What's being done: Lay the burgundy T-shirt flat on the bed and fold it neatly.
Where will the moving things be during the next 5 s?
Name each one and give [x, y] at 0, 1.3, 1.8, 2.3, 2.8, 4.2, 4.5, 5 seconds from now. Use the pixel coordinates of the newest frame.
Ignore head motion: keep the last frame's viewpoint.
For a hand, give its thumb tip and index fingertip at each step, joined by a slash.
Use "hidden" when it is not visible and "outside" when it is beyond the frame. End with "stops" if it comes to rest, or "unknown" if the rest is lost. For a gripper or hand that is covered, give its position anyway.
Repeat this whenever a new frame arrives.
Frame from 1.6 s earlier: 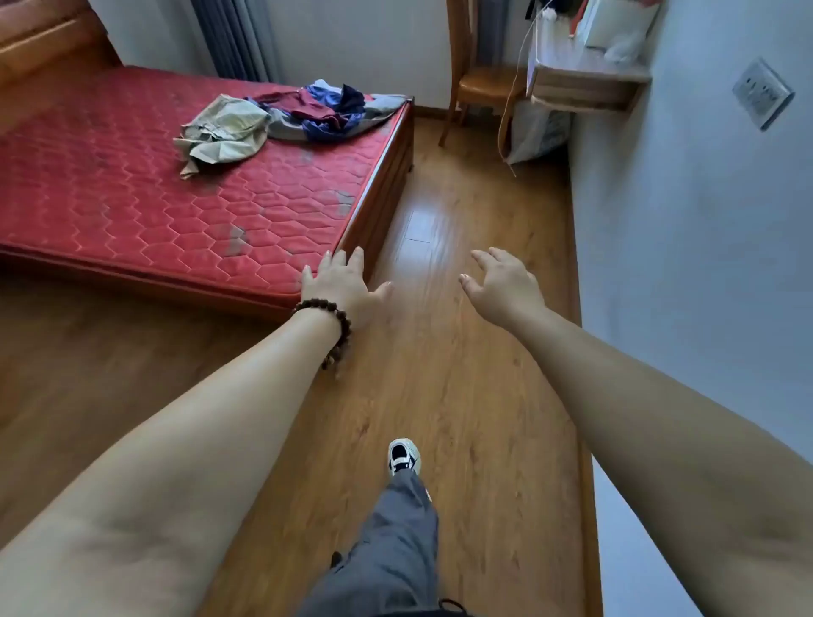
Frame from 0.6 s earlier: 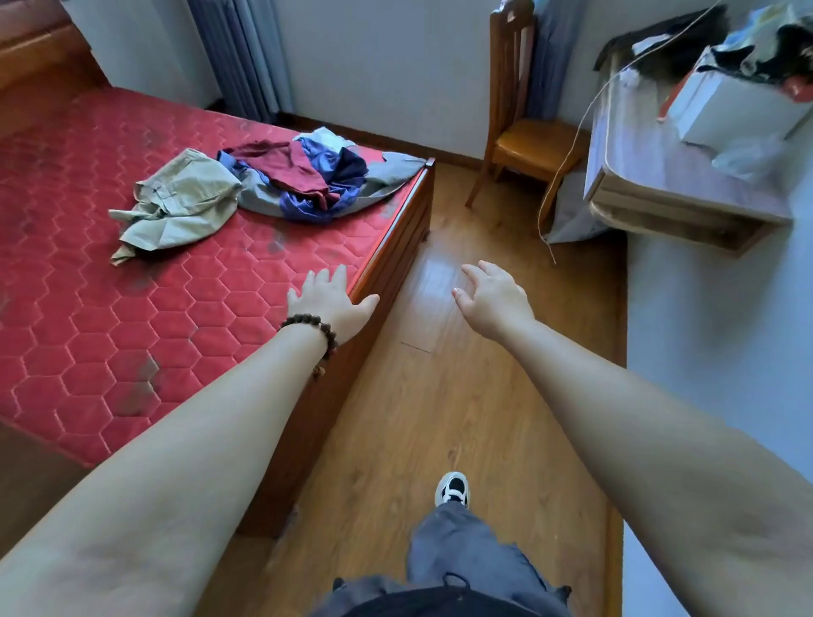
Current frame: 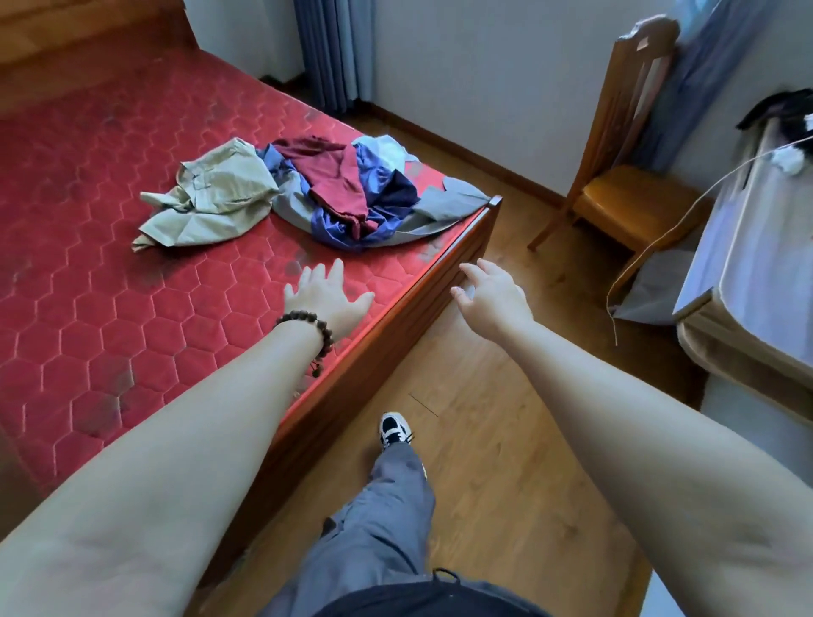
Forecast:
burgundy short-sleeved shirt: [332, 177] [332, 177] [332, 177] [330, 178] [330, 168] [222, 70] [197, 85] [215, 72]
left hand: [369, 288]/[334, 257] [271, 139]/[233, 138] [287, 151]/[253, 149] [347, 219]/[324, 214] [334, 175]/[309, 166] outside outside outside
right hand: [456, 282]/[465, 260] [308, 109]/[300, 102] [319, 126]/[311, 121] [358, 219]/[358, 209] [347, 171]/[349, 169] outside outside outside

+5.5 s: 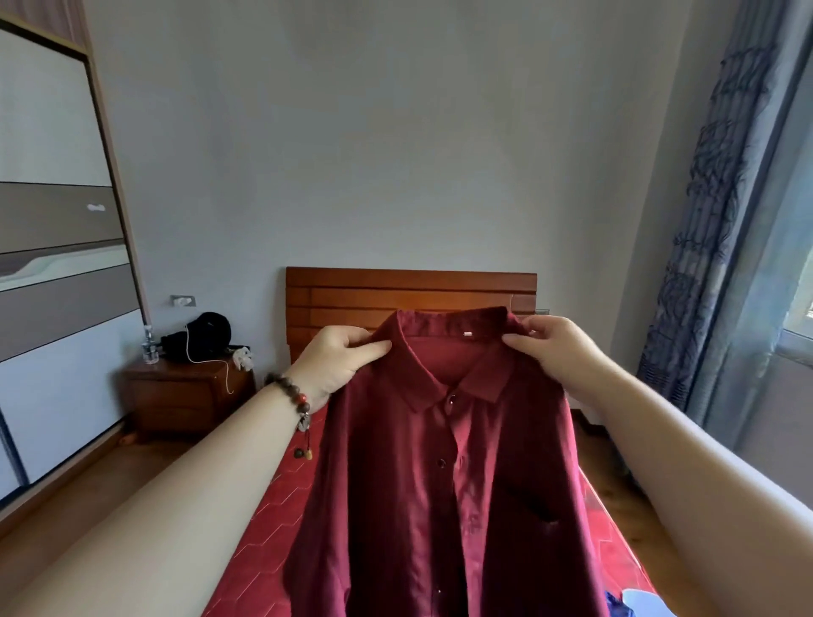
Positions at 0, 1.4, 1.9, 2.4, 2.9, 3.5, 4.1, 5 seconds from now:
burgundy short-sleeved shirt: [447, 471] [428, 487] [475, 486] [471, 480] [445, 482] [433, 503] [452, 565] outside
left hand: [394, 347]/[394, 352] [403, 381]/[416, 391] [455, 430]/[431, 425] [413, 399]/[414, 393] [370, 369]/[391, 358] [377, 433]/[372, 432] [399, 548]/[389, 555] outside
right hand: [501, 341]/[504, 340] [461, 329]/[458, 324] [475, 326]/[481, 323] [550, 349]/[545, 342] [506, 331]/[493, 326] [470, 338]/[459, 336] [504, 353]/[488, 347] outside

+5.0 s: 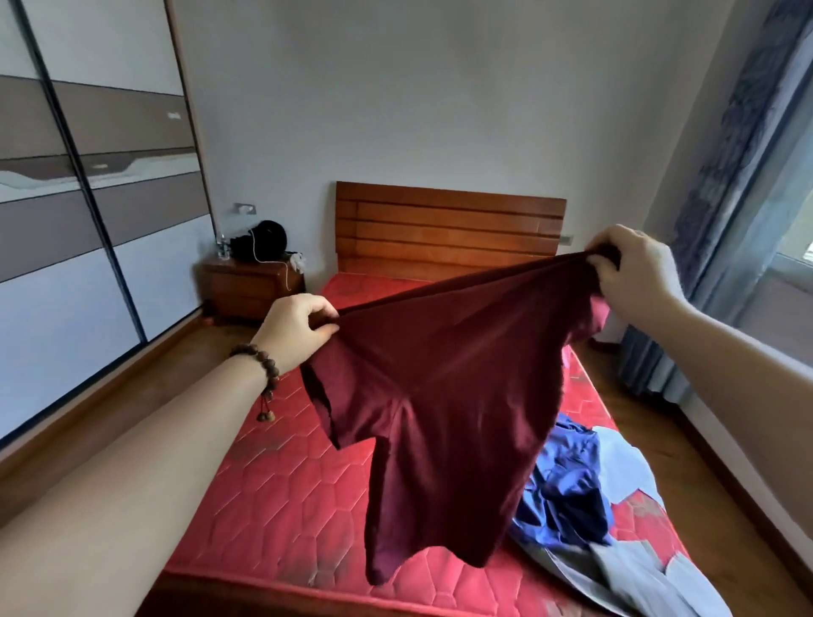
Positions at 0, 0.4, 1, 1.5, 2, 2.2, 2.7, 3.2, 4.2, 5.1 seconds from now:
burgundy short-sleeved shirt: [457, 394] [406, 415] [316, 417] [320, 444] [372, 415] [383, 434] [389, 466] [391, 465] [397, 448] [397, 451]
khaki shorts: [396, 345] [396, 345] [396, 345] [396, 345] [396, 345] [396, 345] [396, 345] [396, 345] [436, 370] [467, 379]
left hand: [333, 330]/[335, 324] [276, 358]/[271, 359] [254, 390]/[256, 391] [254, 424]/[255, 427] [290, 372]/[294, 380] [313, 390]/[308, 400] [328, 416]/[329, 417] [382, 429]/[372, 417] [399, 429]/[392, 416] [384, 418]/[377, 410]
right hand: [595, 258]/[584, 251] [502, 267]/[494, 262] [408, 351]/[402, 347] [421, 384]/[418, 383] [449, 319]/[445, 318] [446, 353]/[444, 353] [436, 394]/[437, 391] [412, 415]/[410, 409] [421, 401]/[414, 387] [420, 413]/[434, 416]

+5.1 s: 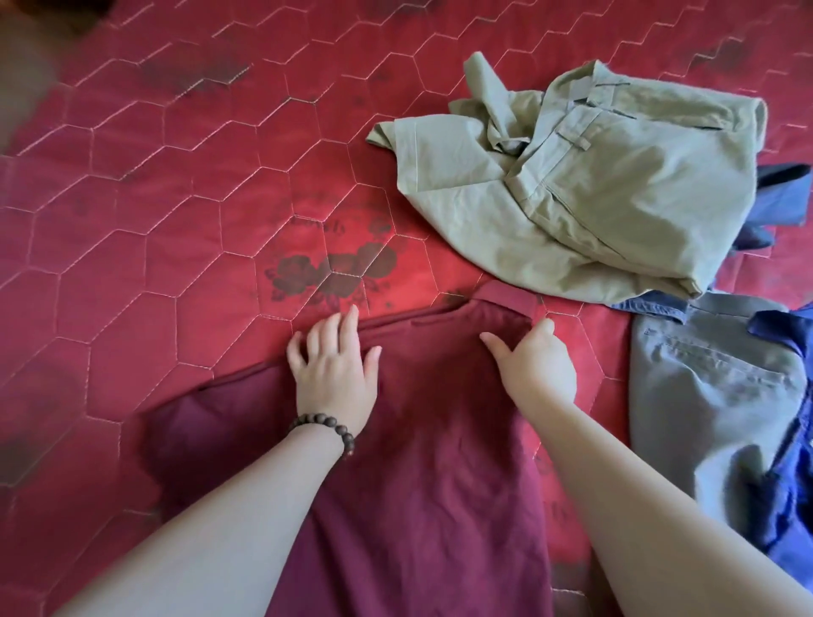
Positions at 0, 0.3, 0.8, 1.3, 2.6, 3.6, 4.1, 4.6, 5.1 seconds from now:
burgundy short-sleeved shirt: [413, 464] [408, 456] [406, 492] [395, 582] outside outside outside outside outside
left hand: [377, 350]/[354, 320] [363, 308]/[340, 288] [353, 400]/[329, 350] outside/[336, 567] outside outside unknown
right hand: [485, 333]/[526, 341] [492, 302]/[522, 294] [482, 412]/[498, 368] outside/[471, 575] outside outside outside outside outside

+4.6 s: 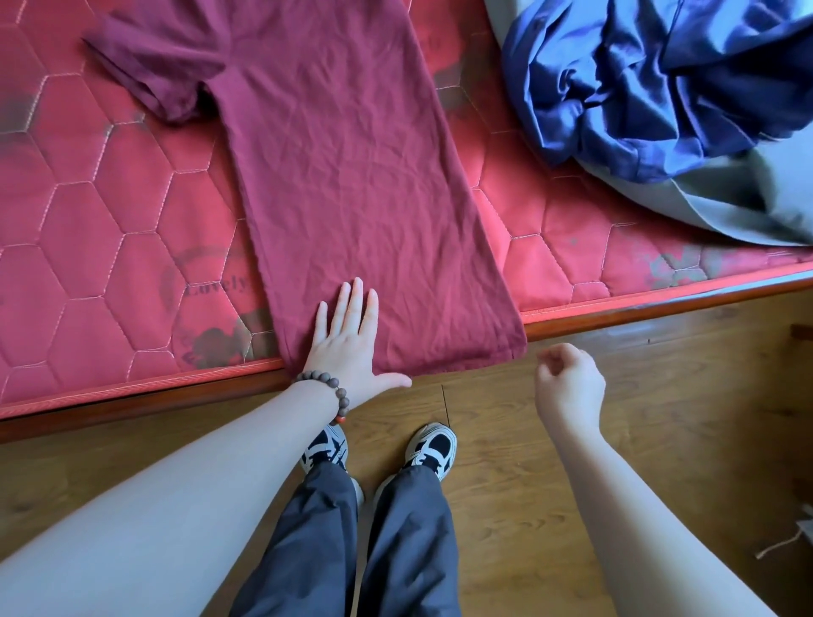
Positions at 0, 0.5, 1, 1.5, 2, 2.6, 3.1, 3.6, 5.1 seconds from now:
burgundy short-sleeved shirt: [356, 159] [344, 163] [331, 133] [335, 115] [313, 85] [329, 84] [330, 95] [334, 89] [336, 70]
left hand: [407, 365]/[369, 287] [354, 327]/[312, 285] [347, 212]/[315, 172] [303, 126]/[267, 89] [309, 136]/[272, 98] [301, 131]/[281, 122] [280, 99]/[240, 53] [295, 107]/[261, 77] [298, 116]/[265, 83]
right hand: [547, 366]/[536, 357] [435, 304]/[449, 263] [363, 214]/[350, 178] [288, 79]/[273, 45] [136, 31]/[82, 1] outside [293, 23]/[317, 6] outside [225, 29]/outside

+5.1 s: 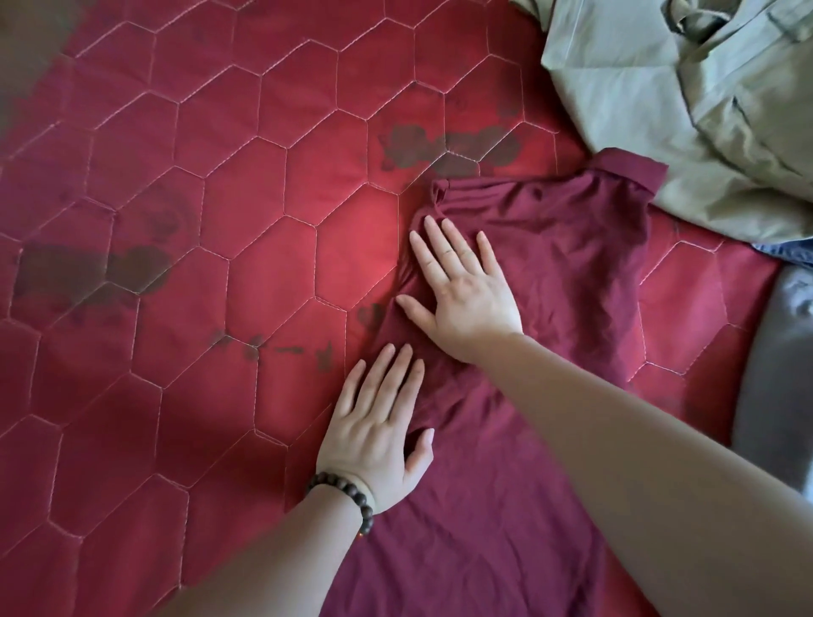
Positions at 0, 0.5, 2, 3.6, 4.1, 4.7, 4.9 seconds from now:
burgundy short-sleeved shirt: [502, 413] [507, 401] [454, 524] [454, 558] outside [464, 463] [468, 461]
left hand: [426, 425]/[413, 361] [423, 428]/[412, 362] outside/[381, 573] [318, 598]/[312, 586] [315, 577]/[309, 599] [378, 327]/[367, 340] [373, 305]/[356, 336]
right hand: [403, 294]/[419, 234] [428, 304]/[430, 244] outside/[500, 575] outside outside [586, 399]/[602, 410] [591, 384]/[595, 376]

